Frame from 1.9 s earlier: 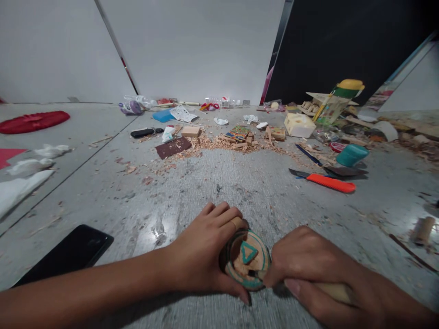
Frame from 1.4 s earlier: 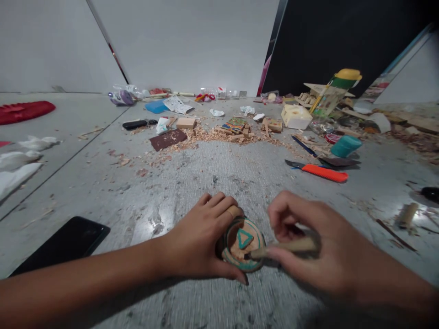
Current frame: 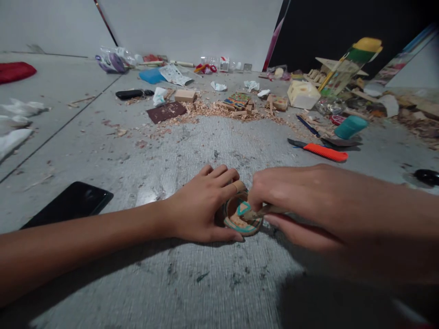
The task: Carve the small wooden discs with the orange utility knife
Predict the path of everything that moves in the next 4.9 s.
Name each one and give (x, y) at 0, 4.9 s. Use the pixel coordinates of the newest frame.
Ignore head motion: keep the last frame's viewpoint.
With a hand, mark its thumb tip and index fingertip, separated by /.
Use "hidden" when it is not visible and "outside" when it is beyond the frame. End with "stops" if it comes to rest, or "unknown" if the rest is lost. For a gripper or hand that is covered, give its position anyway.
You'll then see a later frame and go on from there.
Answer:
right hand: (267, 217)/(269, 229) (243, 205)/(250, 222)

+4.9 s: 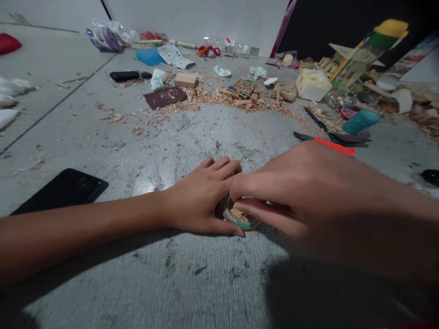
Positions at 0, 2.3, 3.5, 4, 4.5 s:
right hand: (246, 200)/(253, 218) (260, 199)/(260, 214) (262, 198)/(266, 225) (251, 204)/(265, 215) (261, 200)/(255, 225)

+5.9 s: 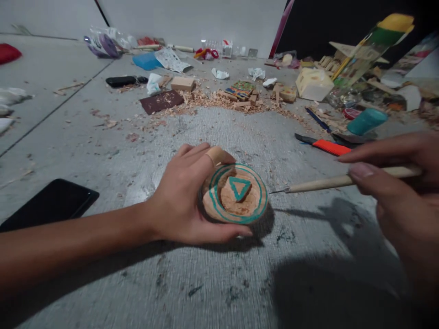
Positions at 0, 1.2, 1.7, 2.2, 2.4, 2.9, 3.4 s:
wooden disc with teal triangle: (236, 194) (236, 204) (244, 207) stops
wooden-handled carving chisel: (343, 181) (321, 206) (296, 208) (266, 210) (268, 208) (268, 206) (246, 205)
left hand: (252, 236)/(235, 173) (261, 258)/(233, 182) (250, 247)/(244, 190) (239, 234)/(238, 199) (240, 232)/(236, 202) (241, 232)/(238, 197) (242, 234)/(237, 198)
right hand: (344, 165)/(336, 161) (319, 195)/(309, 192) unknown

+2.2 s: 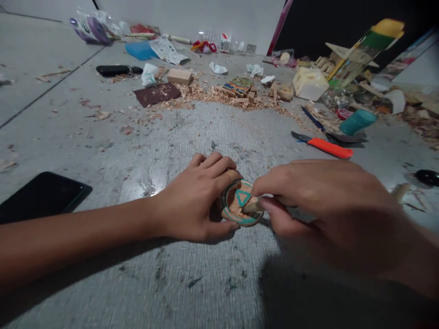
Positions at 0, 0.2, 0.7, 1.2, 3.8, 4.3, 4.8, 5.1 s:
wooden disc with teal triangle: (243, 203) (243, 202) (243, 202) (242, 203) (243, 202) (240, 204) (237, 185) (236, 176)
wooden-handled carving chisel: (268, 203) (270, 201) (270, 199) (248, 199) hidden hidden (297, 197) (287, 188)
left hand: (238, 228)/(237, 194) (239, 226)/(235, 197) (240, 225)/(237, 193) (241, 228)/(236, 193) (239, 229)/(235, 195) (239, 227)/(235, 196) (230, 201)/(235, 169) (212, 170)/(241, 173)
right hand: (270, 195)/(261, 214) (264, 190)/(255, 206) (261, 195)/(252, 206) (263, 200)/(258, 221) unknown

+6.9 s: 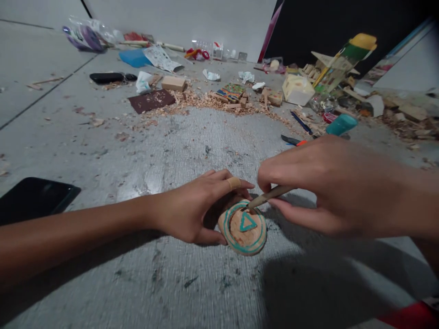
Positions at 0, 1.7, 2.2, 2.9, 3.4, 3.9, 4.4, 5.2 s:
wooden disc with teal triangle: (244, 227) (245, 228) (247, 227) (249, 222) (248, 220) (249, 222) (245, 221) (228, 178)
wooden-handled carving chisel: (273, 194) (252, 204) (252, 209) (282, 199) (273, 196) hidden hidden (306, 161)
left hand: (229, 243)/(257, 196) (234, 247)/(242, 207) (246, 256)/(248, 207) (255, 260)/(251, 206) (255, 260)/(252, 203) (255, 262)/(257, 201) (258, 258)/(251, 206) (227, 198)/(248, 172)
right hand: (274, 194)/(281, 203) (261, 197)/(269, 210) (268, 198)/(273, 210) (276, 194)/(298, 205) (265, 192)/(284, 203) (256, 203)/(263, 206) (268, 227)/(272, 246) (307, 161)/(303, 164)

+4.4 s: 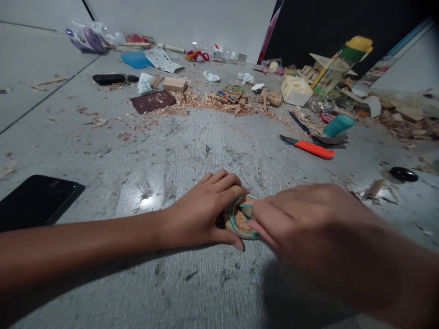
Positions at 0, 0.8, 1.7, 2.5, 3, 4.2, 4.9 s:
wooden disc with teal triangle: (244, 218) (228, 176) (227, 177) (212, 164) (214, 174) (212, 179) (215, 178)
wooden-handled carving chisel: hidden (303, 159) (283, 169) stops
orange utility knife: (309, 147) (309, 147) (307, 144) (259, 188) (250, 198) (258, 199) (261, 193)
left hand: (256, 252)/(250, 203) (227, 195)/(247, 170) (231, 185)/(235, 172) (220, 202)/(233, 157) (250, 215)/(228, 176) (250, 211)/(236, 168) (238, 200)/(217, 176)
right hand: (266, 222)/(270, 240) (304, 159)/(300, 163) (304, 146)/(303, 143) (252, 192)/(237, 185) (248, 208)/(229, 191) (255, 210)/(233, 185) (258, 200)/(237, 183)

